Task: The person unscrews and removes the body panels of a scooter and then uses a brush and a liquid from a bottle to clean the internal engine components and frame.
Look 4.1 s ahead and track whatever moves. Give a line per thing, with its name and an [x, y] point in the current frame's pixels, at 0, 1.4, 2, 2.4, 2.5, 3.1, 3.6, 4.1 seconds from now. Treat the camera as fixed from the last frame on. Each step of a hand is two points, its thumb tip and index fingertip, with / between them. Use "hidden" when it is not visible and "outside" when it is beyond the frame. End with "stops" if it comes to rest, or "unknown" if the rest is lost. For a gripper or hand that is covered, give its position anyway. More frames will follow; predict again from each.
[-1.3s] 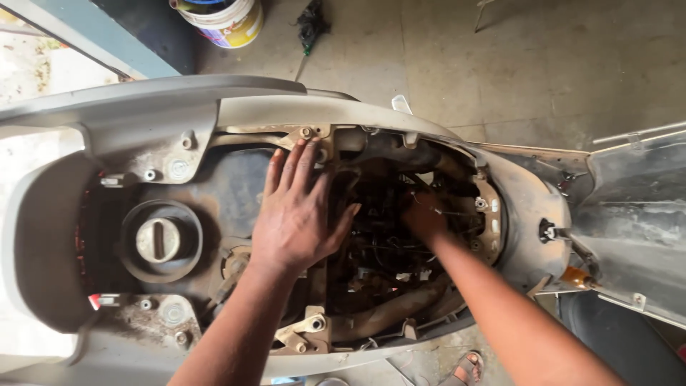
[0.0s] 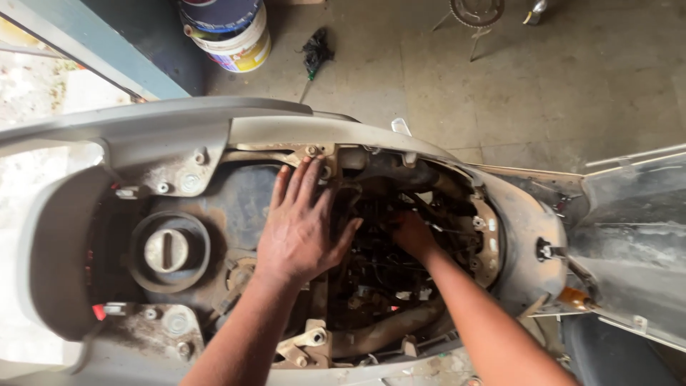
paintbrush with orange-red handle: hidden [419, 213] [403, 228] [396, 223] [399, 225] [403, 209] [377, 218] [386, 228]
left hand: [358, 223]/[334, 180] [346, 223]/[325, 183] stops
right hand: [386, 224]/[383, 217] [399, 197]/[398, 194] [376, 207]/[374, 199] [378, 212]/[372, 201] [376, 212]/[371, 200] [380, 207]/[374, 201] [370, 211]/[369, 207] [388, 217]/[385, 208]

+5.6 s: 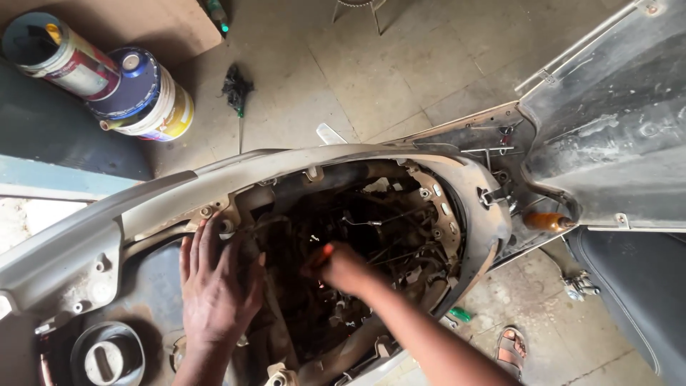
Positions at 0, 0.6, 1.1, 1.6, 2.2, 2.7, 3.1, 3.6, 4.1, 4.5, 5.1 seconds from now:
paintbrush with orange-red handle: [319, 257] [338, 247] [340, 235] [402, 228] [371, 265] [365, 225] [361, 212] [383, 220] [379, 225] [386, 200] [385, 211]
right hand: [315, 264]/[314, 263] [329, 259]/[332, 262] [325, 254]/[321, 253] [389, 248]/[385, 242] [382, 257]/[377, 254] [371, 242]/[369, 237] [360, 222]/[365, 212] [370, 231]/[376, 227] [369, 214]/[379, 220] [371, 214]/[384, 223] [370, 212]/[385, 220]

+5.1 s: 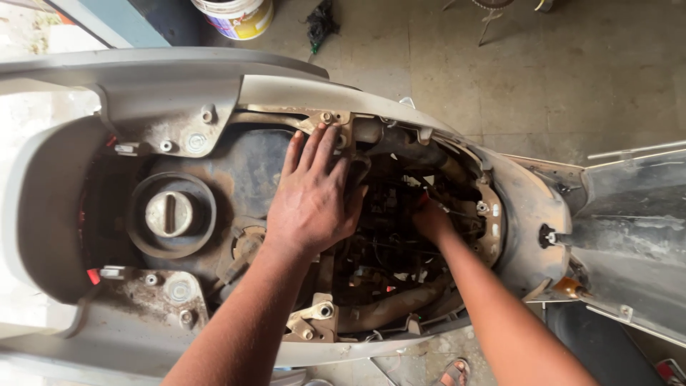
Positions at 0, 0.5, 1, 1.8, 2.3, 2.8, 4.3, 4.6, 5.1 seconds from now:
paintbrush with orange-red handle: [420, 204] [416, 210] [465, 223] [460, 235] [387, 230] [531, 250] [547, 285] [565, 292] [548, 291]
thin cable with metal end fitting: hidden hidden hidden hidden hidden [501, 244] [521, 258] [536, 265] [527, 271]
right hand: [407, 198]/[415, 212] [415, 225]/[417, 224] [446, 226]/[450, 223] [456, 234]/[453, 228] [412, 239]/[415, 233] [524, 266]/[530, 253] [539, 302]/[549, 278] [549, 294]/[557, 274] [535, 290]/[544, 271]

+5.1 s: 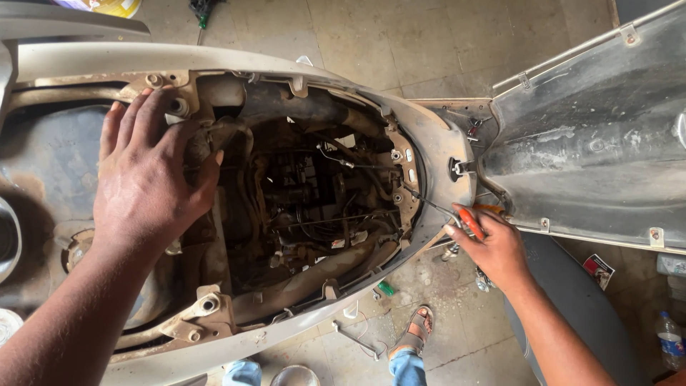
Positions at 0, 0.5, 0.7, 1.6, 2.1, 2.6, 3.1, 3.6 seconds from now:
paintbrush with orange-red handle: [473, 225] [454, 231] [492, 217] [460, 236] [453, 282] [412, 273] stops
thin cable with metal end fitting: [441, 210] [430, 228] stops
left hand: [213, 163]/[193, 119] [215, 159]/[193, 118] [214, 160]/[194, 121] [212, 156]/[195, 114] [205, 154]/[188, 127] [190, 142]/[170, 118] [215, 142]/[174, 94] [227, 185]/[188, 104]
right hand: [452, 227]/[458, 206] [429, 240]/[443, 215] [467, 229]/[468, 214] [476, 240]/[473, 240] [475, 296]/[468, 293] [381, 354]/[375, 353] [425, 343]/[423, 343] outside

